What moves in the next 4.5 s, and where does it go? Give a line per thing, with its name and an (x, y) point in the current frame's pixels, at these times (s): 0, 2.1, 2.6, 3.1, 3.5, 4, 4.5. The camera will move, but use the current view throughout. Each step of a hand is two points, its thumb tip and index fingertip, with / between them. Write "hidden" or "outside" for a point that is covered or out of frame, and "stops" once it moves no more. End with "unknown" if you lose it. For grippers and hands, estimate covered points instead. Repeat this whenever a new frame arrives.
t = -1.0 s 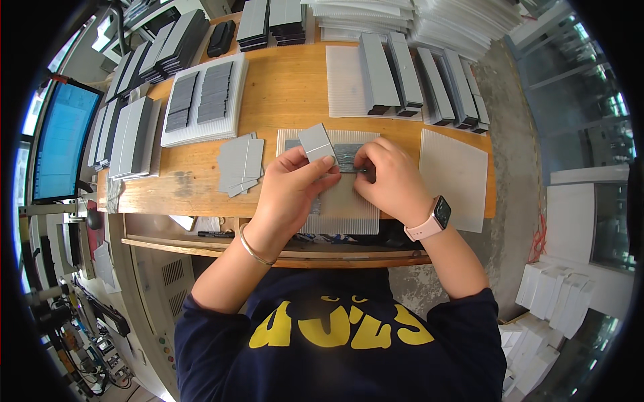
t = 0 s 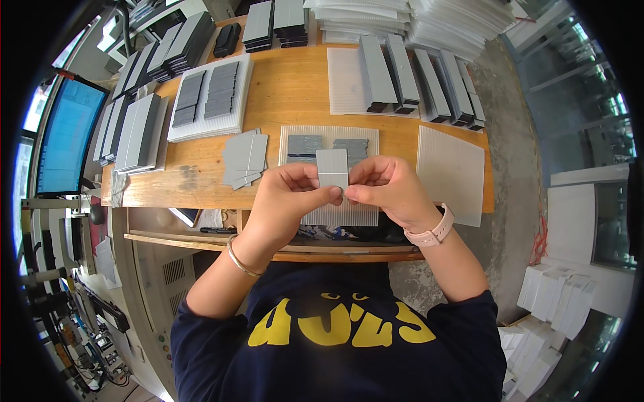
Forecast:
grey scored card: (332, 169) (321, 142) (331, 153) (338, 173) stops
left hand: (335, 191)/(333, 184) (329, 156)/(332, 151) (336, 169)/(334, 163) (338, 195)/(334, 188) (341, 203)/(340, 195) (338, 194)/(333, 187) (334, 189)/(329, 185)
right hand: (351, 189)/(348, 179) (367, 174)/(367, 165) (359, 175)/(357, 163) (352, 196)/(353, 183) (358, 197)/(355, 186) (353, 193)/(355, 182) (353, 189)/(354, 179)

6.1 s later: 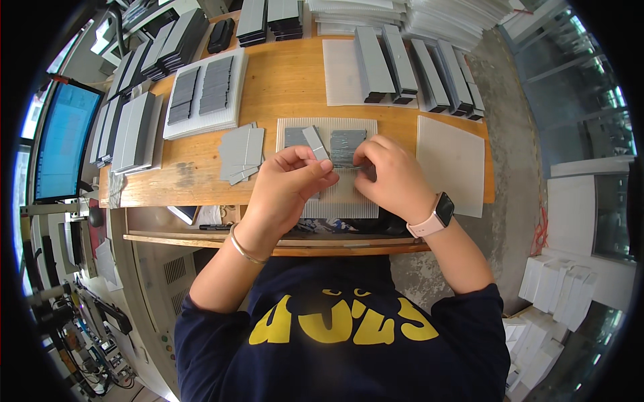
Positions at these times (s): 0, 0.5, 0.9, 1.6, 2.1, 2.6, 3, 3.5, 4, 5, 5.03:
grey scored card: (316, 144) (316, 138) (335, 161) (341, 173) (316, 150) (323, 142) (332, 155) (338, 169) (338, 177) (322, 151) (321, 151)
narrow grey strip: hidden hidden hidden hidden (355, 155) (347, 168) hidden hidden hidden hidden hidden
left hand: (324, 162)/(317, 161) (325, 154)/(320, 154) (336, 182)/(331, 181) (335, 199)/(333, 192) (317, 172)/(315, 166) (324, 160)/(322, 155) (332, 175)/(332, 170) (335, 192)/(335, 183) (333, 199)/(331, 188) (324, 171)/(322, 163) (323, 170)/(322, 162)
right hand: (368, 172)/(367, 162) (367, 169)/(366, 159) (353, 180)/(351, 168) (351, 195)/(348, 184) (364, 172)/(367, 165) (367, 172)/(364, 163) (354, 175)/(351, 162) (349, 189)/(348, 178) (348, 201)/(349, 186) (364, 179)/(365, 173) (365, 179)/(365, 172)

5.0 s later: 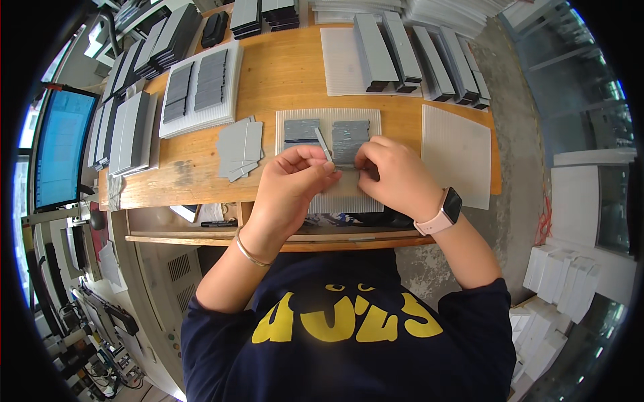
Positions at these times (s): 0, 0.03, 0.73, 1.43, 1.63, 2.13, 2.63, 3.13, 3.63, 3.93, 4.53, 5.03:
grey scored card: (323, 144) (322, 143) (334, 155) (347, 171) (344, 169) (345, 166) (346, 162) hidden hidden hidden hidden hidden
pile of grey cards: (240, 148) (240, 148) (240, 148) (240, 148) (240, 148) (240, 148) (240, 148) (240, 148) (242, 149) (236, 162) (234, 197) (205, 163)
left hand: (326, 164)/(324, 156) (325, 163)/(323, 155) (336, 173)/(334, 166) (329, 175)/(332, 125) (331, 170)/(338, 120) (333, 167)/(338, 116) (333, 161)/(337, 112) (281, 173)/(267, 137) (209, 176)/(206, 155) (210, 184)/(211, 160) (230, 205)/(232, 199) (196, 176)/(189, 168)
right hand: (368, 171)/(369, 164) (368, 171)/(368, 164) (356, 177)/(353, 162) (370, 173)/(367, 168) (369, 171)/(367, 168) (367, 168)/(367, 162) (368, 165)/(369, 159) (360, 163)/(362, 155) (258, 167)/(244, 133) (254, 183)/(239, 149) (258, 209)/(232, 191) (223, 182)/(204, 126)

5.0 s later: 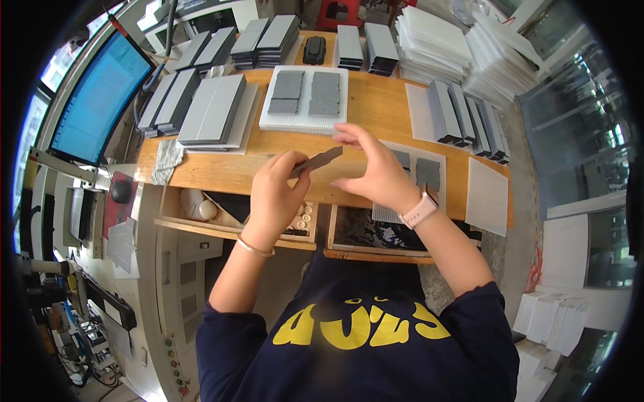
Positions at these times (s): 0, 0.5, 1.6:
left hand: (306, 170)/(303, 161) (306, 163)/(304, 144) (304, 167)/(286, 135)
right hand: (338, 181)/(340, 128) (324, 161)/(324, 148) (323, 168)/(321, 141)

